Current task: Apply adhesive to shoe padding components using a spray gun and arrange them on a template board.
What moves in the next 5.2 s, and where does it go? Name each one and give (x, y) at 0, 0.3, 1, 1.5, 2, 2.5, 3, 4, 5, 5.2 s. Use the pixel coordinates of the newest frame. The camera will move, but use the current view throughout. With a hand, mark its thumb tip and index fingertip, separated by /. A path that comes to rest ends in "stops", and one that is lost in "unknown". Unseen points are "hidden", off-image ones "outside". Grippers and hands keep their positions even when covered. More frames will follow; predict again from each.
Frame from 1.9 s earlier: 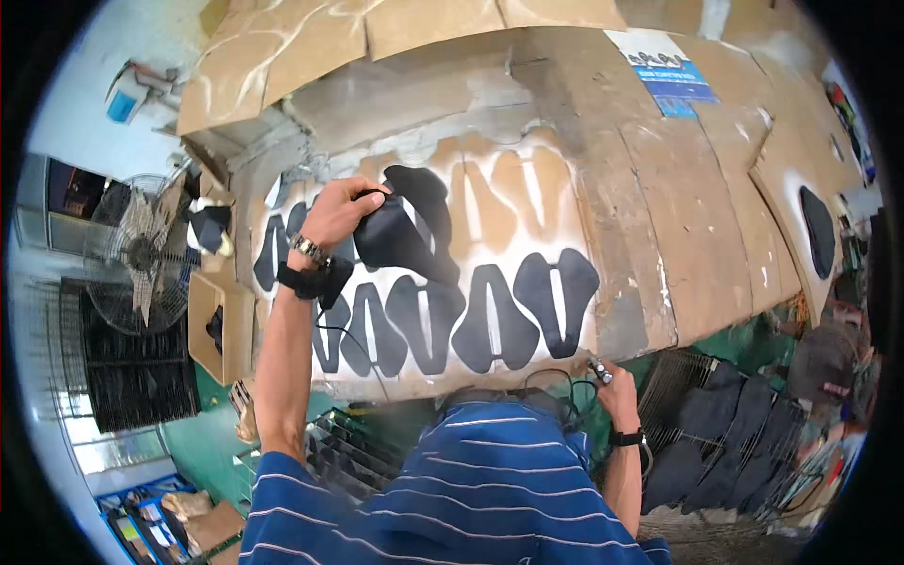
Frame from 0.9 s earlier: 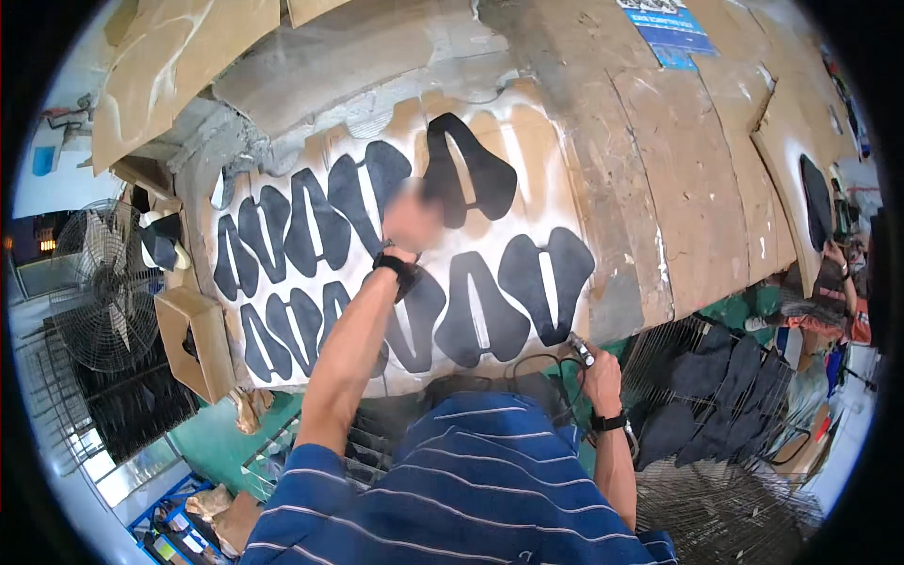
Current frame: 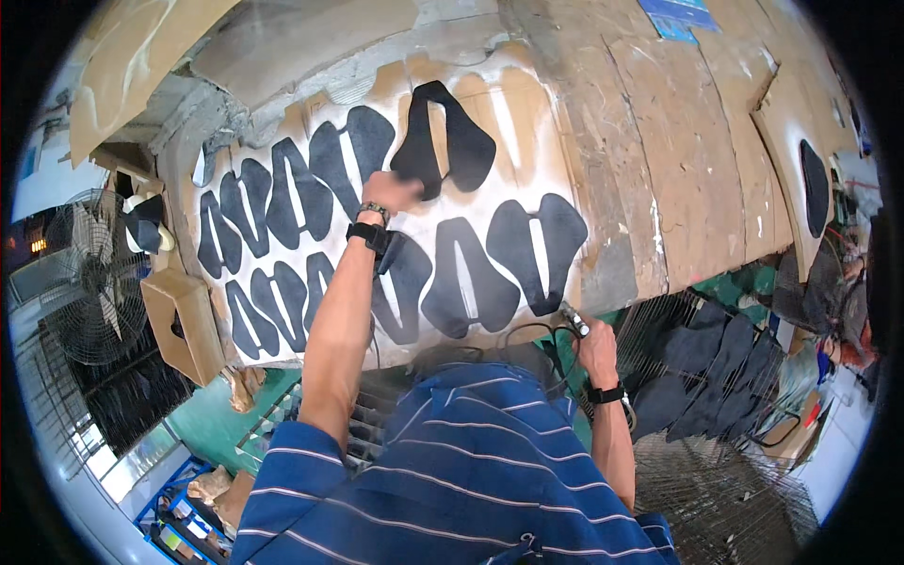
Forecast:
black slotted shoe padding piece: (442, 141) (436, 143) (431, 133) (433, 154) (428, 154) (437, 158) (438, 154) stops
left hand: (419, 184)/(399, 197) (415, 189)/(397, 202) (419, 157)/(414, 163) (409, 196)/(381, 191) (411, 92)/(396, 89) (423, 95)/(413, 91) (418, 103)/(409, 101) (404, 205)/(408, 217) (413, 183)/(389, 186) (412, 184)/(387, 189)

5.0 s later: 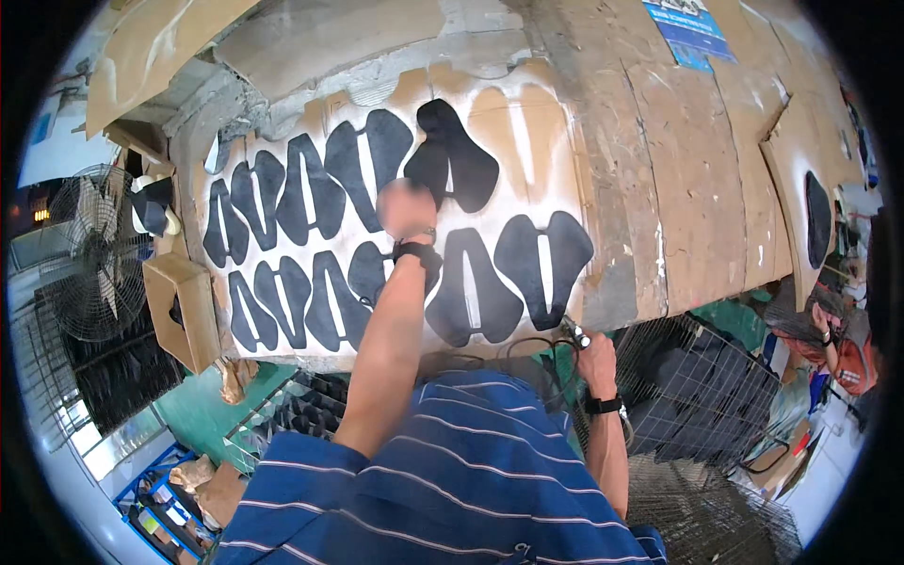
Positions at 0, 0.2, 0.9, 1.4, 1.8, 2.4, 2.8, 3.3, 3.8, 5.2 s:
metal spray gun with green nozzle: (576, 333) (576, 332) (578, 334) (574, 332) (574, 334) (575, 334) (575, 337) (576, 336) (575, 337) (573, 452)
left hand: (424, 191)/(400, 192) (423, 191)/(397, 194) (415, 204)/(394, 201) (428, 202)/(414, 190) (475, 196)/(473, 196) (478, 201)/(477, 200) (417, 107)/(417, 102) (427, 107)/(423, 105) (431, 124)/(434, 108) (484, 245)/(468, 201)
right hand: (579, 346)/(579, 330) (578, 345)/(578, 329) (581, 346)/(579, 329) (576, 344)/(577, 330) (576, 346)/(578, 331) (577, 344)/(576, 330) (578, 346)/(576, 332) (581, 345)/(577, 334) (579, 346)/(577, 334) (570, 464)/(569, 412)

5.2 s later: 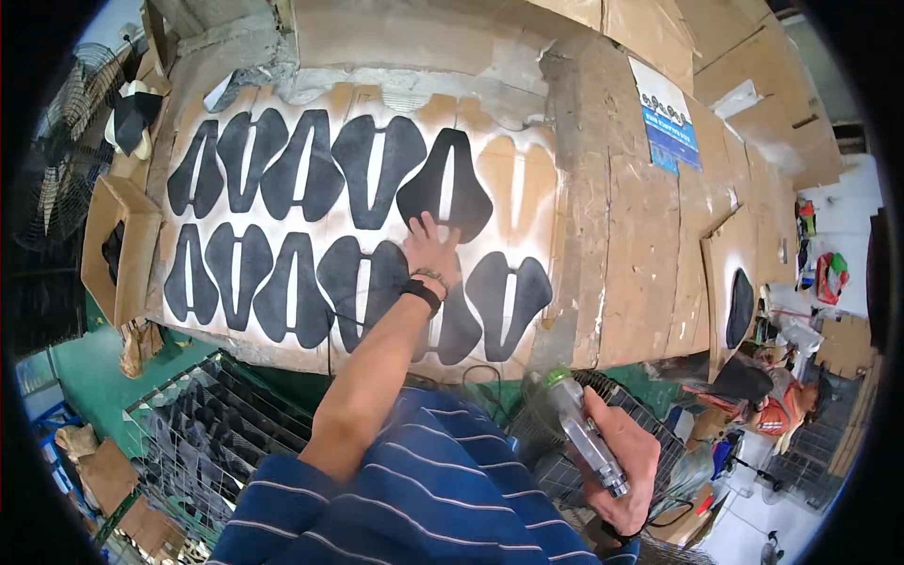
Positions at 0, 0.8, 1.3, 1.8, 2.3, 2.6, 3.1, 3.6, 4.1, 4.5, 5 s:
metal spray gun with green nozzle: (585, 432) (606, 387) (608, 381) (615, 392) (612, 402) (585, 438) (577, 436) (567, 432) (580, 426) (614, 399) (619, 417)
left hand: (455, 273)/(453, 229) (456, 275)/(454, 227) (454, 280)/(454, 229) (494, 288)/(471, 263) (494, 286)/(469, 264) (494, 295)/(476, 265) (497, 299)/(478, 272) (501, 298)/(481, 279) stops
right hand: (576, 449)/(589, 394) (593, 413)/(613, 356) (591, 407)/(616, 347) (599, 412)/(624, 354) (609, 436)/(620, 366) (567, 460)/(595, 402) (573, 468)/(591, 395) (565, 456)/(570, 395) (562, 453)/(582, 392) (588, 426)/(610, 367) (601, 439)/(623, 381)

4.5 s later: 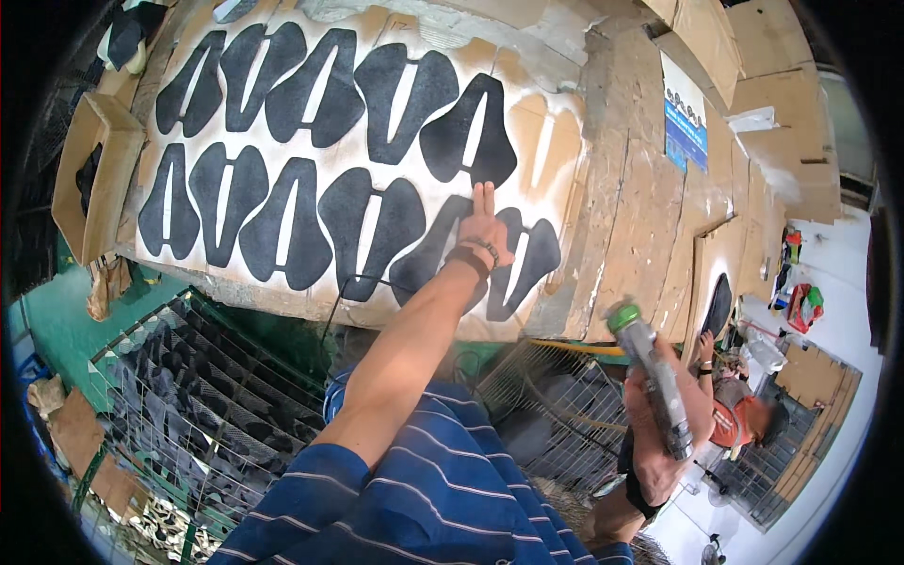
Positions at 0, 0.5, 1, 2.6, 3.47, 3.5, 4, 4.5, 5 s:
metal spray gun with green nozzle: (651, 376) (651, 393) (636, 396) (646, 378) (625, 394) (627, 393) (632, 400) (620, 406) (627, 373)
left hand: (510, 258)/(488, 236) (509, 261)/(488, 236) (508, 260)/(487, 237) (496, 257)/(483, 234) (369, 305)/(348, 327) stops
right hand: (623, 400)/(652, 344) (629, 414)/(659, 359) (621, 416)/(642, 361) (626, 402)/(655, 353) (610, 412)/(631, 364) (612, 412)/(632, 365) (614, 412)/(641, 364) (609, 424)/(630, 375) (607, 388)/(634, 341)

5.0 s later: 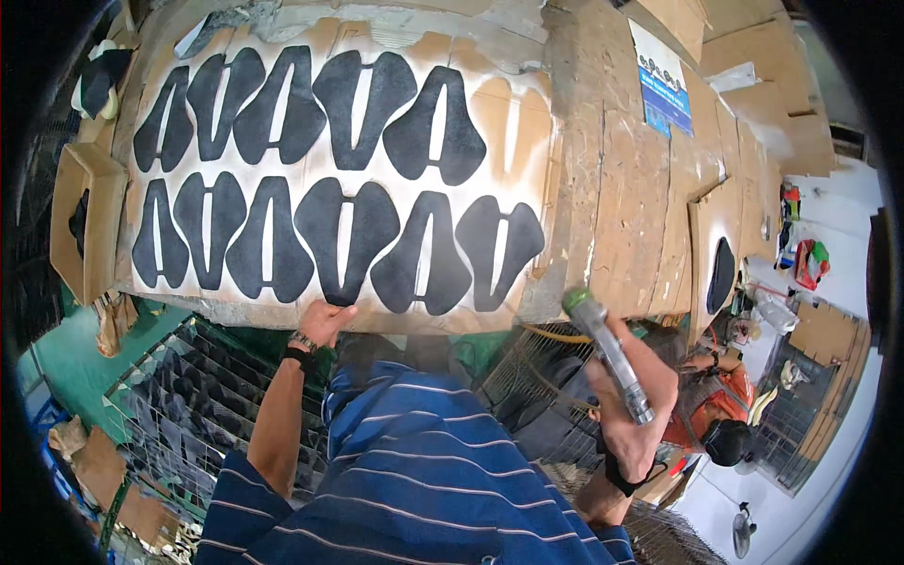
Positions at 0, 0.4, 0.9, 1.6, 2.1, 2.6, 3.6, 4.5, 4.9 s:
metal spray gun with green nozzle: (609, 353) (621, 372) (604, 392) (555, 400) (564, 425) (580, 427) (547, 442) (313, 325) (344, 339)
left hand: (354, 309)/(336, 335) (355, 309)/(338, 334) (356, 310)/(337, 335) (359, 308)/(338, 331) (356, 300)/(338, 327) (350, 292)/(331, 324) (352, 316)/(337, 334) (112, 278)/(117, 271) (87, 229)/(88, 229)
right hand: (590, 371)/(612, 319) (597, 391)/(625, 343) (593, 411)/(610, 364) (531, 417)/(561, 370) (549, 436)/(571, 399) (564, 437)/(591, 406) (529, 451)/(556, 422) (303, 344)/(326, 328) (336, 359)/(349, 340)

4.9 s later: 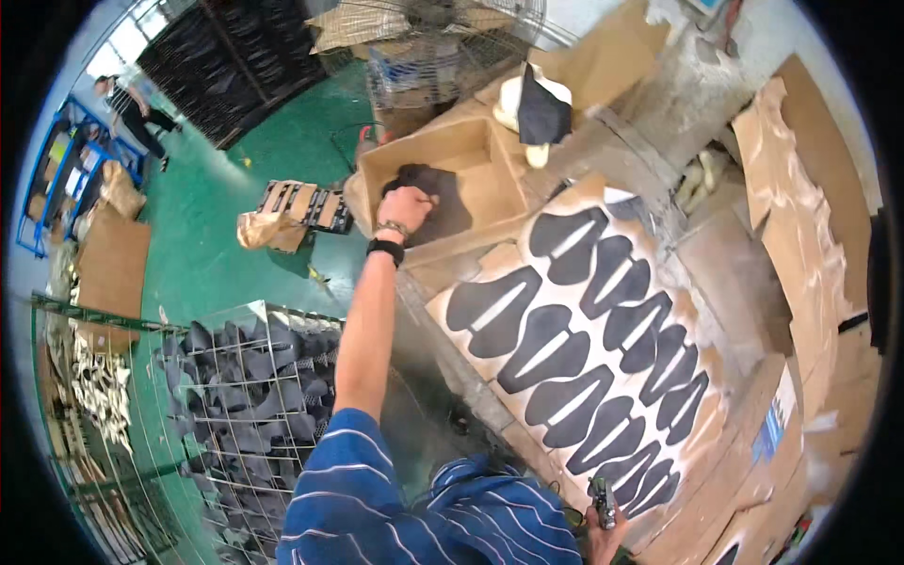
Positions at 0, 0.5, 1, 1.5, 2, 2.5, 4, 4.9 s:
metal spray gun with green nozzle: (602, 500) (594, 508) (590, 510) (595, 520) (633, 541) stops
black slotted shoe padding piece: (432, 198) (419, 205) (419, 206) (418, 203) (547, 380) (659, 473) (725, 404) (712, 396)
left hand: (430, 204)/(425, 202) (409, 229)/(394, 209) (406, 206)/(395, 197) (427, 185)/(423, 187) (564, 364)/(551, 359) (687, 470)/(683, 459) (671, 464)/(682, 437) (703, 397)/(694, 394)
right hand: (591, 508)/(599, 501) (582, 514)/(590, 503) (581, 517)/(590, 503) (583, 528)/(598, 511) (625, 549)/(637, 535) (642, 539)/(648, 533) (633, 540)/(640, 533) (634, 541)/(641, 536)

